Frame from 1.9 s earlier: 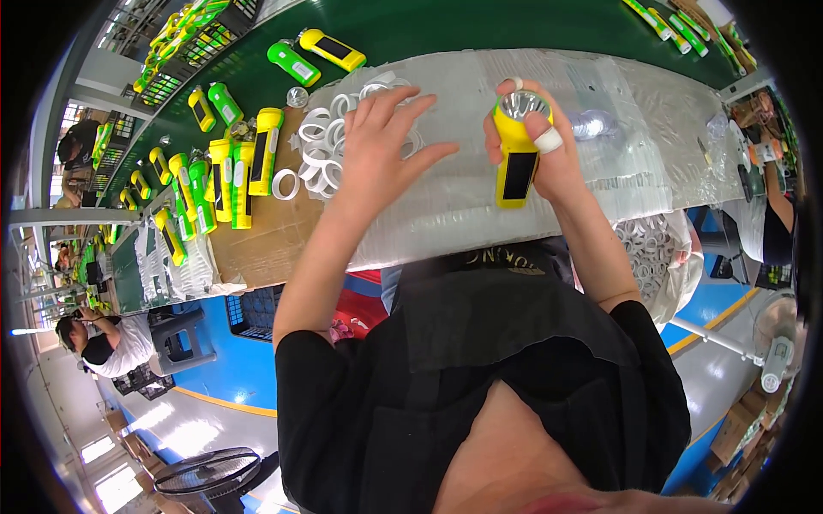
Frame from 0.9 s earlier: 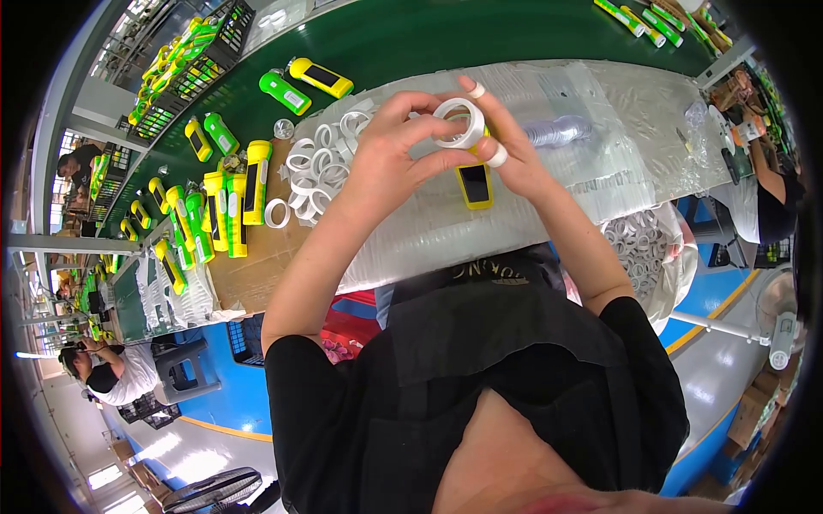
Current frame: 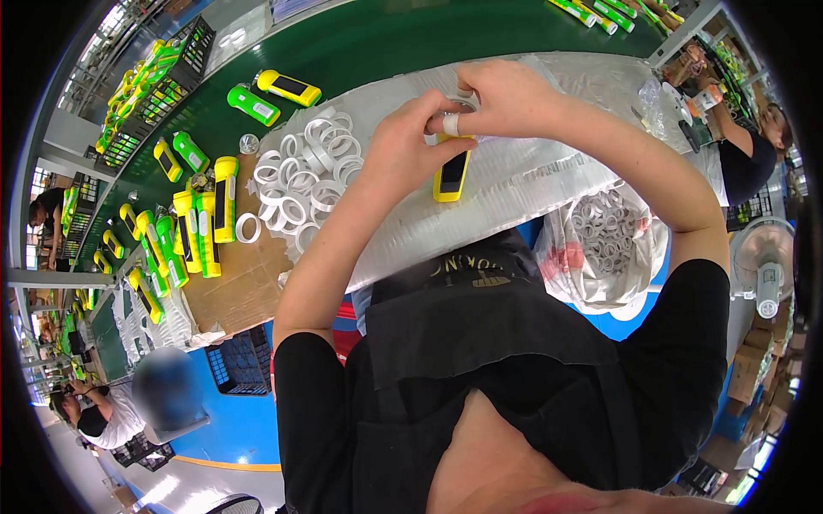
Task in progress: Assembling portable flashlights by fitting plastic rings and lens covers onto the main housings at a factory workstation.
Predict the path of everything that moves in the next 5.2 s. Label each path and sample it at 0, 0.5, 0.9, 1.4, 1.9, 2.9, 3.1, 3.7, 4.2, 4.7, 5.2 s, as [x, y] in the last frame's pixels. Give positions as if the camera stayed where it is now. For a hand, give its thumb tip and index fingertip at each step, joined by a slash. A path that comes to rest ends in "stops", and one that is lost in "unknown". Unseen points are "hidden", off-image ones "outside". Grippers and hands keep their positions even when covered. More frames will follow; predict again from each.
yellow and green flashlight: [451, 164] [457, 163] [457, 166] [450, 165] [469, 141] [513, 1] [513, 1] [513, 1] hidden hidden hidden
yellow and green flashlight: [288, 87] [288, 87] [288, 87] [288, 87] [288, 87] [342, 54] [435, 71] [475, 188] [507, 190] [529, 181] [481, 195]
white plastic ring: [457, 111] [462, 113] [468, 113] [464, 117] [572, 92] [531, 13] [531, 13] [531, 13] hidden hidden hidden
left hand: [472, 146]/[454, 115] [480, 140]/[462, 111] [483, 145]/[465, 113] [473, 143]/[463, 112] [462, 204]/[465, 116] [357, 92]/[378, 77] [437, 138]/[461, 125] [432, 135]/[451, 138] [461, 139]/[477, 120] [468, 149]/[458, 115] [455, 182]/[469, 155]
right hand: [459, 120]/[482, 96] [472, 120]/[481, 92] [465, 132]/[487, 101] [463, 134]/[474, 99] [505, 139]/[500, 85] [474, 33]/[471, 33] [436, 66]/[431, 87] [459, 180]/[432, 171] [492, 162]/[471, 152] [512, 157]/[487, 149] [459, 183]/[440, 172]

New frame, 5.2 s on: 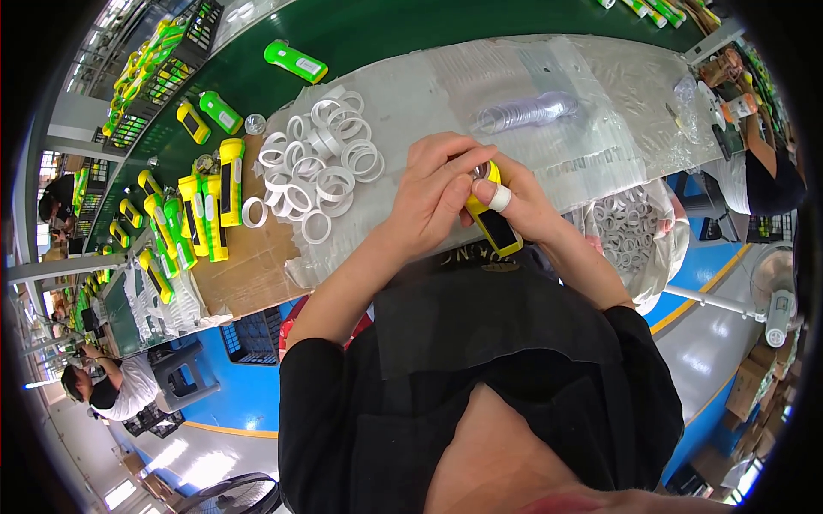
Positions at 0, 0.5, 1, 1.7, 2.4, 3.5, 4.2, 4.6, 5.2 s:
yellow and green flashlight: [492, 212] [452, 145] [441, 150] [463, 152] [470, 159] [470, 161] [472, 156] [474, 157] [500, 147]
white plastic ring: hidden hidden [397, 100] [464, 105] [480, 96] [486, 105] [487, 101] [494, 98] [550, 105]
clear plastic lens cover: [478, 170] [464, 101] [442, 108] hidden hidden hidden hidden hidden hidden
left hand: [468, 180]/[486, 150] [392, 163]/[384, 114] [416, 133]/[396, 110] [469, 152]/[460, 106] [492, 132]/[472, 98] [502, 132]/[486, 96] [506, 126]/[491, 94] [504, 130]/[490, 96] [500, 213]/[492, 103]
right hand: [472, 182]/[454, 164] [451, 116]/[434, 91] [428, 120]/[416, 96] [481, 116]/[476, 74] [479, 118]/[498, 86] [484, 109]/[503, 73] [488, 122]/[489, 69] [488, 114]/[513, 84] [543, 137]/[523, 74]

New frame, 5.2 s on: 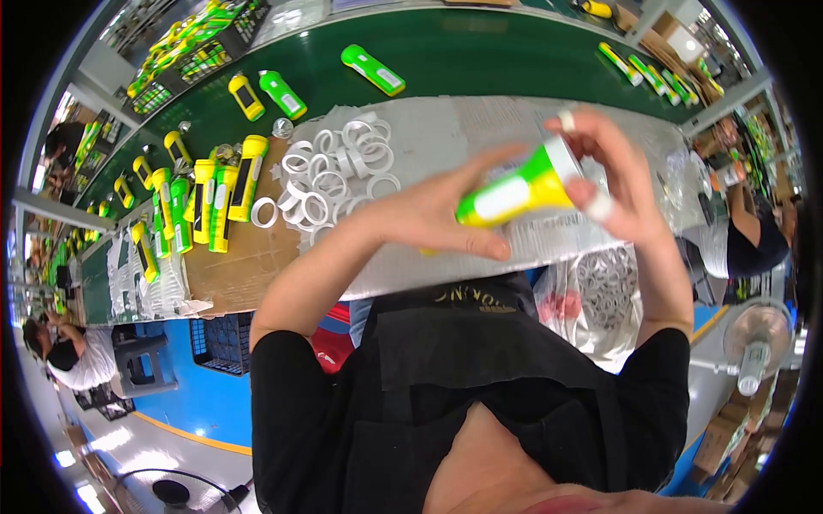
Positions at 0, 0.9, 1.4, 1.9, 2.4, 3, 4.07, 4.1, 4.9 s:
yellow and green flashlight: [517, 190] [600, 50] [600, 50] [600, 50] [600, 50] hidden hidden hidden hidden
green and yellow flashlight: [373, 69] [415, 62] [509, 205] [486, 256] [526, 245] [489, 250] [473, 188] [474, 188] [485, 192]
white plastic ring: [563, 161] [615, 62] [615, 62] [615, 62] [615, 62] hidden hidden hidden hidden
white plastic ring: hidden hidden hidden hidden hidden hidden [449, 139] [453, 143] [494, 153]
clear plastic lens cover: hidden hidden hidden hidden hidden [479, 213] [473, 152] [473, 152] hidden
left hand: [509, 247]/[512, 153] [440, 83]/[428, 73] [455, 121]/[466, 125] [486, 247]/[505, 196] [494, 184]/[488, 151] [466, 220]/[486, 198] [448, 168]/[445, 140] [451, 171]/[450, 142] [497, 189]/[491, 151]
right hand: [557, 185]/[548, 131] [560, 68]/[560, 65] [515, 155]/[477, 156] [467, 215]/[447, 207] [539, 198]/[512, 185] [474, 217]/[454, 206] [460, 160]/[449, 138] [460, 161]/[449, 137] [509, 168]/[503, 139]

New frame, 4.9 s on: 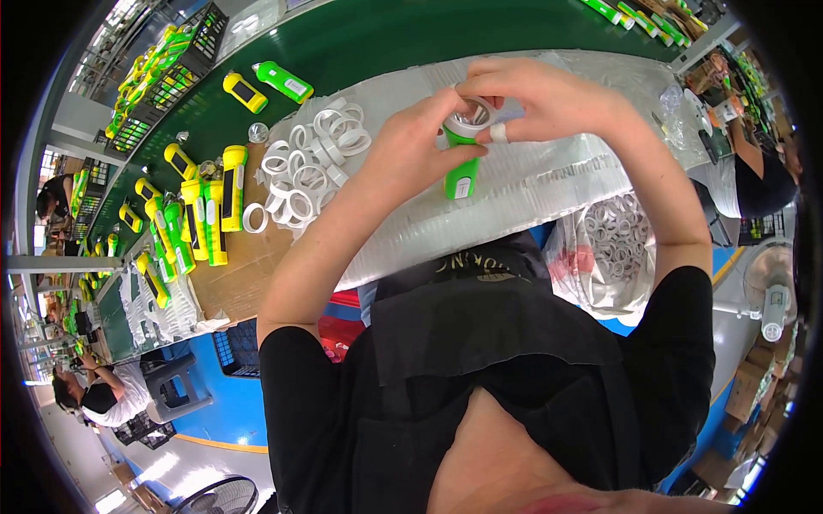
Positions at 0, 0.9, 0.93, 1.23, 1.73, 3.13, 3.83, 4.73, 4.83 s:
green and yellow flashlight: [463, 157] [470, 163] [469, 165] [476, 154] [478, 114] [593, 3] hidden hidden hidden
yellow and green flashlight: [233, 188] [233, 188] [233, 188] [233, 188] [233, 188] [350, 119] [483, 213] [535, 201] [533, 200]
white plastic ring: [469, 116] [490, 113] [487, 113] [498, 110] [495, 82] hidden hidden hidden hidden
left hand: [480, 152]/[465, 114] [493, 145]/[481, 113] [491, 142]/[479, 110] [494, 142]/[481, 90] [478, 144]/[468, 121] [354, 147]/[336, 100] [461, 150]/[485, 151] [486, 151]/[480, 115] [484, 150]/[480, 114]
right hand: [487, 128]/[476, 99] [479, 132]/[488, 102] [477, 128]/[487, 99] [487, 122]/[497, 99] [493, 77]/[482, 76] [378, 108]/[375, 92] [474, 186]/[453, 165] [551, 153]/[524, 142] [547, 151]/[521, 140]

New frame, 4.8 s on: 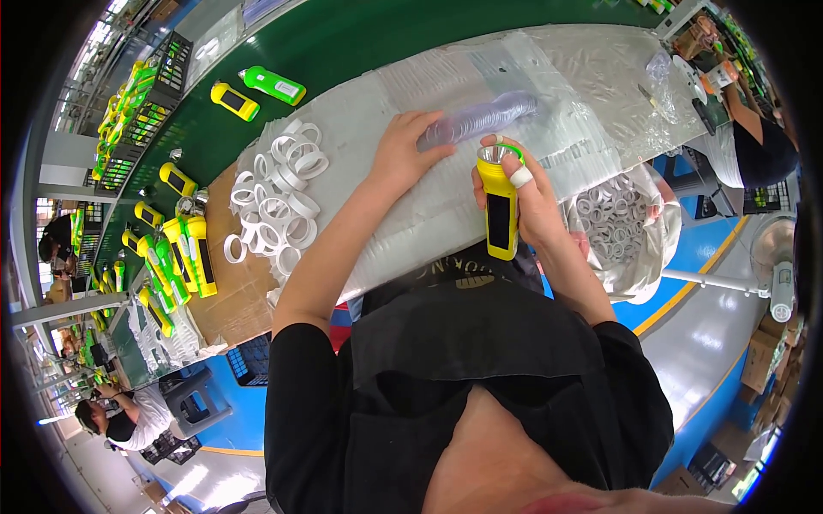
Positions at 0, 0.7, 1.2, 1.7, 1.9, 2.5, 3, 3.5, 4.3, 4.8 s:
yellow and green flashlight: [499, 203] [440, 218] [340, 214] [340, 182] [343, 185] [353, 184] [382, 178] [393, 170] [399, 171] [442, 146]
white plastic ring: [235, 248] [235, 248] [235, 248] [215, 228] [296, 164] [341, 143] [393, 127] [389, 117] [405, 115] [487, 117]
clear plastic lens cover: hidden [437, 169] [364, 155] [355, 140] [357, 137] hidden hidden hidden hidden hidden
left hand: [450, 150]/[440, 113] [423, 176]/[440, 146] [314, 194]/[295, 166] [237, 225]/[216, 209] [315, 187]/[293, 174] [365, 174]/[353, 138] [413, 157]/[395, 125] [418, 148]/[399, 113] [421, 150]/[402, 115] [419, 180]/[417, 116]
right hand: [508, 150]/[481, 139] [433, 172]/[419, 163] [360, 161]/[343, 144] [348, 152]/[336, 130] [345, 153]/[333, 130] [371, 150]/[348, 105] [416, 137]/[407, 109] [401, 147]/[402, 97] [403, 125]/[412, 94] [439, 99]/[423, 77]

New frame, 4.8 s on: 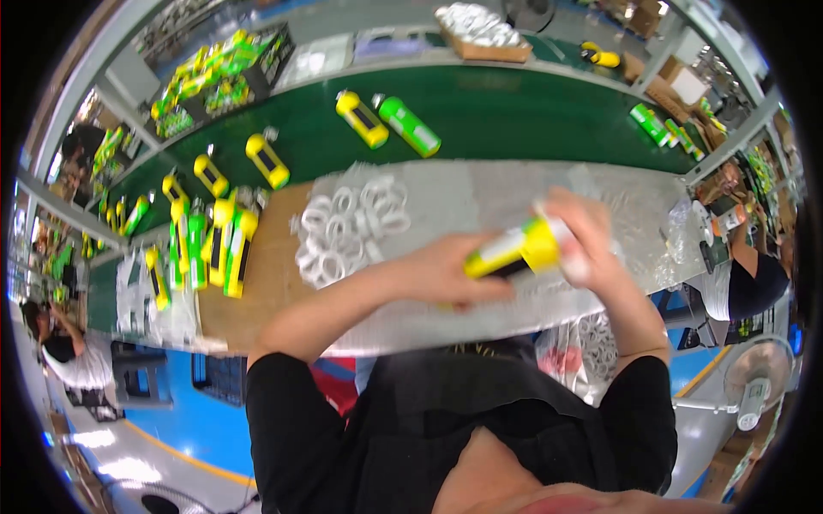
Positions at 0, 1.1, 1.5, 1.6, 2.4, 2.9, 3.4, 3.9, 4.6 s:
yellow and green flashlight: [517, 251] [660, 119] [660, 119] [660, 119] hidden hidden hidden hidden hidden
green and yellow flashlight: [409, 125] [526, 206] [504, 295] [509, 299] [483, 314] [539, 304] [502, 301] [473, 279] [477, 246]
white plastic ring: [561, 239] [678, 133] [678, 133] [678, 133] hidden hidden hidden hidden hidden
clear plastic lens cover: hidden hidden hidden hidden hidden hidden [491, 257] [467, 243] [475, 213]
left hand: [499, 273]/[506, 220] [496, 257]/[513, 233] [480, 194]/[493, 209] [471, 197]/[483, 216] [465, 264]/[485, 242] [500, 251]/[501, 217] [482, 262]/[496, 239] [452, 243]/[465, 220] [409, 247]/[405, 229]
right hand: [546, 219]/[532, 195] [519, 164]/[503, 166] [499, 264]/[468, 253] [500, 270]/[469, 258] [471, 265]/[450, 252] [549, 257]/[526, 246] [497, 257]/[472, 249] [466, 242]/[449, 226] [470, 216]/[460, 197]

